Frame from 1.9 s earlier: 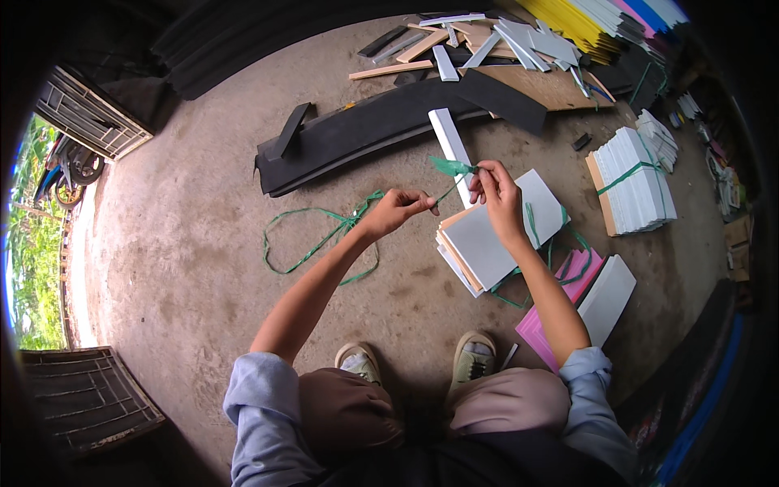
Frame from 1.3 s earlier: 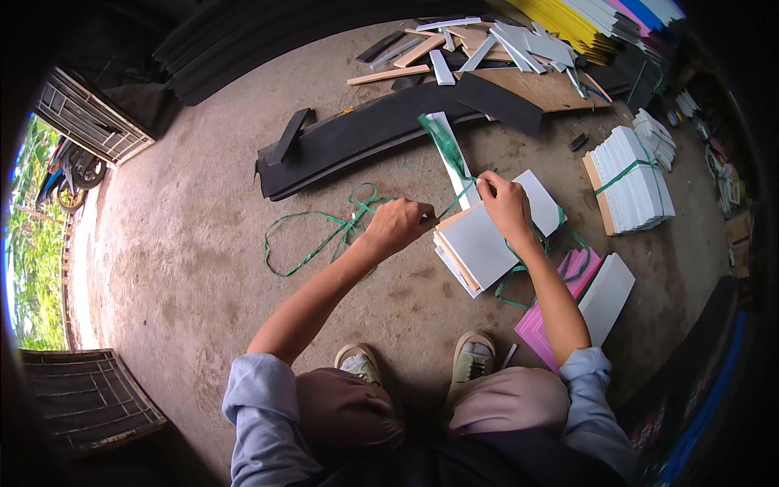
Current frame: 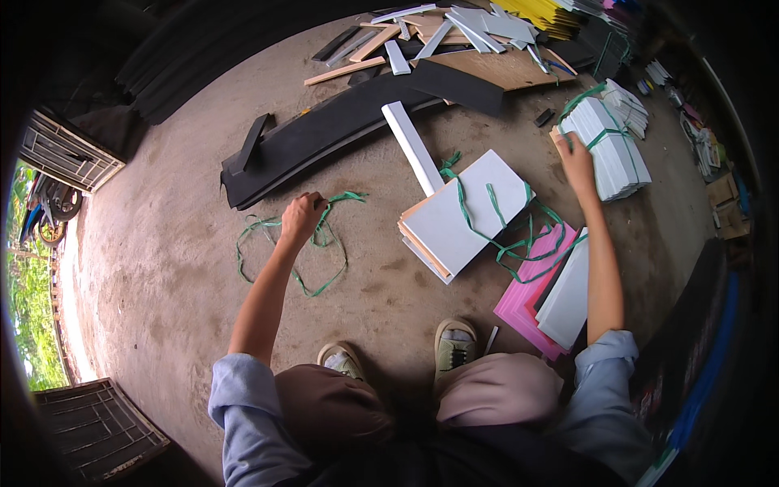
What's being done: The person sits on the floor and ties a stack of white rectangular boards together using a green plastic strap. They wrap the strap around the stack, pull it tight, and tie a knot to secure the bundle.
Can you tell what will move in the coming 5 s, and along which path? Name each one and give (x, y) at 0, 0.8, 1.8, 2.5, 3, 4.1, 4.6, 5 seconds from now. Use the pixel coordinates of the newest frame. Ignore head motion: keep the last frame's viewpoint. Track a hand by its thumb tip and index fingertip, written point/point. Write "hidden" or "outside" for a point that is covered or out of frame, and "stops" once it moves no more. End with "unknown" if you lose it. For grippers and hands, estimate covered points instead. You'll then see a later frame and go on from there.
stack of white and tan boards: (463, 217) (463, 217) (463, 217) (463, 217) (463, 217) (481, 223) (476, 224) (486, 233)
long green plastic strap: (319, 229) (325, 220) (287, 199) (112, 207) (301, 234) (332, 205) stops
tangled green plastic strap: (511, 237) (520, 197) (520, 197) (520, 197) (520, 197) (552, 207) (529, 199) (529, 199)
left hand: (327, 203)/(321, 204) (409, 187)/(405, 187) (241, 255)/(238, 267) unknown
right hand: (556, 142)/(561, 145) (432, 209)/(434, 166) (379, 116)/(380, 128) (293, 65)/(299, 76) (422, 129)/(426, 131) (542, 225)/(557, 213) (469, 218)/(484, 192) (489, 229)/(508, 207)

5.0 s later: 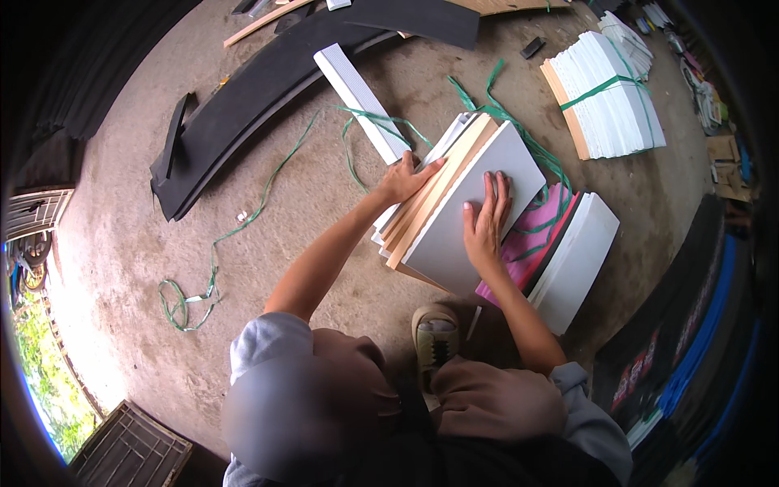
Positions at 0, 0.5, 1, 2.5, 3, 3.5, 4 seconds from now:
stack of white and tan boards: (460, 205) (437, 214) (234, 277) (261, 244) (239, 269) (287, 268) (262, 290)
left hand: (444, 165)/(412, 163) (423, 200)/(388, 161) (249, 271)/(224, 269) (305, 287)/(251, 281) (294, 295)/(233, 268) (298, 271)/(275, 255) (290, 276)/(233, 278)
right hand: (464, 203)/(488, 173) (441, 233)/(477, 180) (280, 232)/(264, 211) (323, 281)/(309, 249) (299, 283)/(297, 223) (311, 227)/(328, 195) (288, 264)/(287, 234)

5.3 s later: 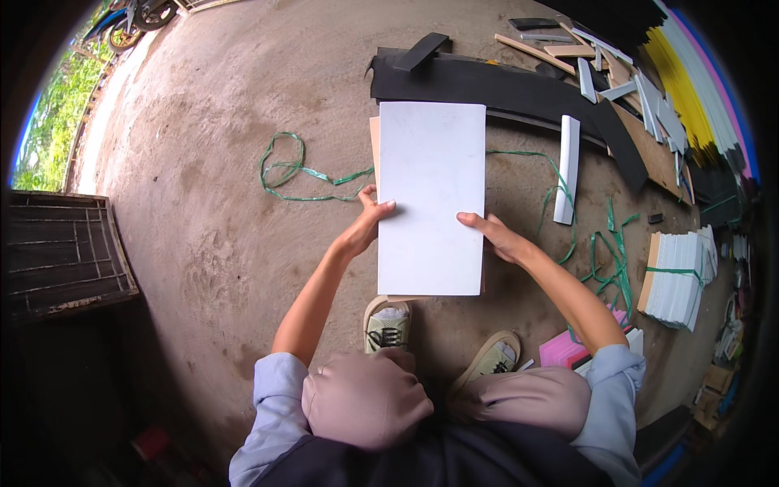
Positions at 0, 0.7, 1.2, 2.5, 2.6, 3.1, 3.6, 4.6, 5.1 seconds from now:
stack of white and tan boards: (431, 198) (341, 192) (415, 183) (446, 198) stops
long green plastic strap: (347, 179) (458, 164) (343, 177) (357, 202) (357, 202) (377, 205) (402, 202) (484, 181) (495, 181)
left hand: (392, 203)/(372, 188) (309, 210)/(319, 212) (383, 188)/(370, 185) (430, 202)/(408, 175) (415, 201)/(401, 178) (361, 206)/(354, 203) (443, 172)/(446, 180) (428, 157)/(435, 170) (434, 175)/(427, 176)
right hand: (461, 217)/(454, 217) (407, 161)/(407, 152) (486, 181)/(488, 173) (455, 218)/(468, 197) (458, 217)/(470, 199) (514, 218)/(511, 216) (497, 185)/(479, 166) (558, 156)/(555, 176) (648, 142)/(659, 167)

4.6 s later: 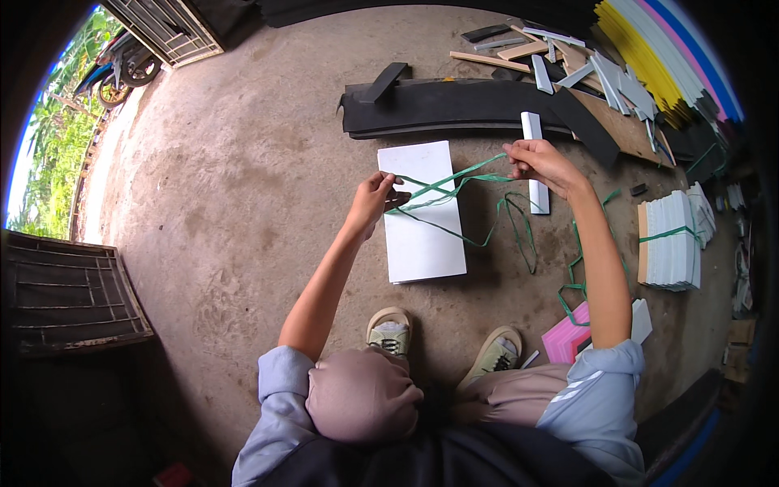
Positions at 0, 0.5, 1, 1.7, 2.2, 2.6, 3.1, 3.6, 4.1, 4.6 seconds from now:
stack of white and tan boards: (421, 212) (421, 212) (421, 212) (421, 212) (422, 214) (421, 208) (400, 208) (402, 207) (399, 207) (394, 205)
long green plastic strap: (444, 185) (453, 183) (422, 189) (415, 204) (419, 205) (418, 195) (411, 196) (396, 187) (392, 187) (389, 186)
left hand: (393, 174)/(402, 185) (403, 190)/(398, 192) (398, 188)/(396, 197) (391, 207)/(394, 206) (411, 216)/(404, 208) (411, 198)/(403, 200) (403, 189)/(400, 181) (387, 212)/(360, 182) (365, 228)/(328, 217) (356, 220)/(321, 203)
right hand: (505, 147)/(508, 166) (590, 110)/(609, 131) (422, 228)/(423, 214) (432, 204)/(437, 195) (432, 202)/(436, 201) (431, 193)/(435, 196) (416, 197)/(413, 211) (414, 195)/(417, 205) (403, 200)/(408, 213) (393, 199)/(393, 213)

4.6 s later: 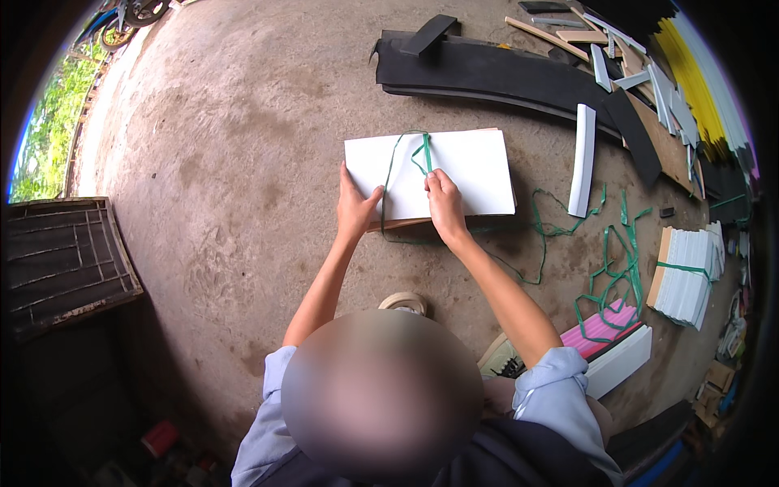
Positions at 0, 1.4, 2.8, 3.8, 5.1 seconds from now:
long green plastic strap: (426, 156) (443, 156) (433, 177) (449, 189) (420, 174)
left hand: (381, 188)/(341, 163) (365, 167)/(362, 167) (349, 203)/(363, 208) (356, 235)/(354, 232) (387, 161)/(380, 182)
right hand: (431, 173)/(427, 188) (481, 168)/(484, 166) (518, 181)/(516, 177) (520, 213)/(531, 190) (488, 159)/(491, 169)

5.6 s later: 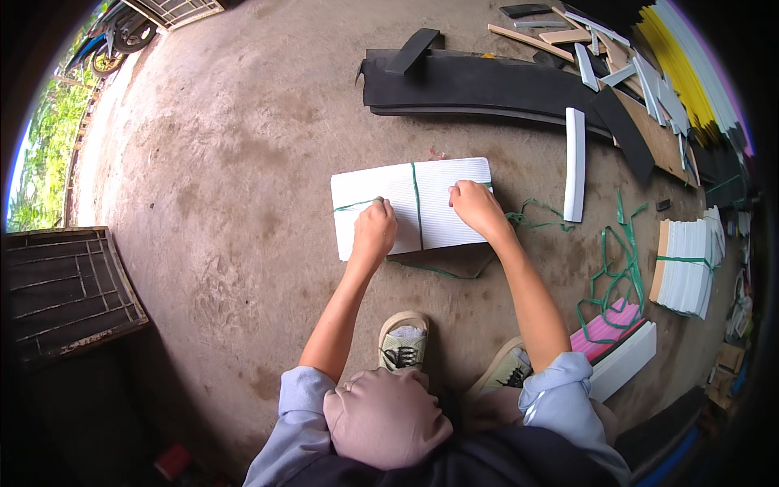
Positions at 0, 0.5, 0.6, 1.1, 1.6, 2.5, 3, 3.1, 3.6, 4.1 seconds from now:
left hand: (388, 199)/(385, 211) (426, 212)/(410, 215) (422, 215)/(406, 216) (422, 213)/(411, 213) (418, 209)/(410, 201) (407, 203)/(408, 212) (388, 209)/(404, 220) (383, 205)/(401, 213) (391, 212)/(391, 212) (414, 203)/(411, 200)
right hand: (453, 189)/(456, 198) (435, 214)/(437, 213) (433, 214)/(434, 211) (425, 203)/(430, 202) (424, 198)/(434, 194) (433, 209)/(425, 192) (472, 123)/(465, 126) (486, 119)/(479, 120) (544, 170)/(572, 152) (428, 196)/(433, 202)

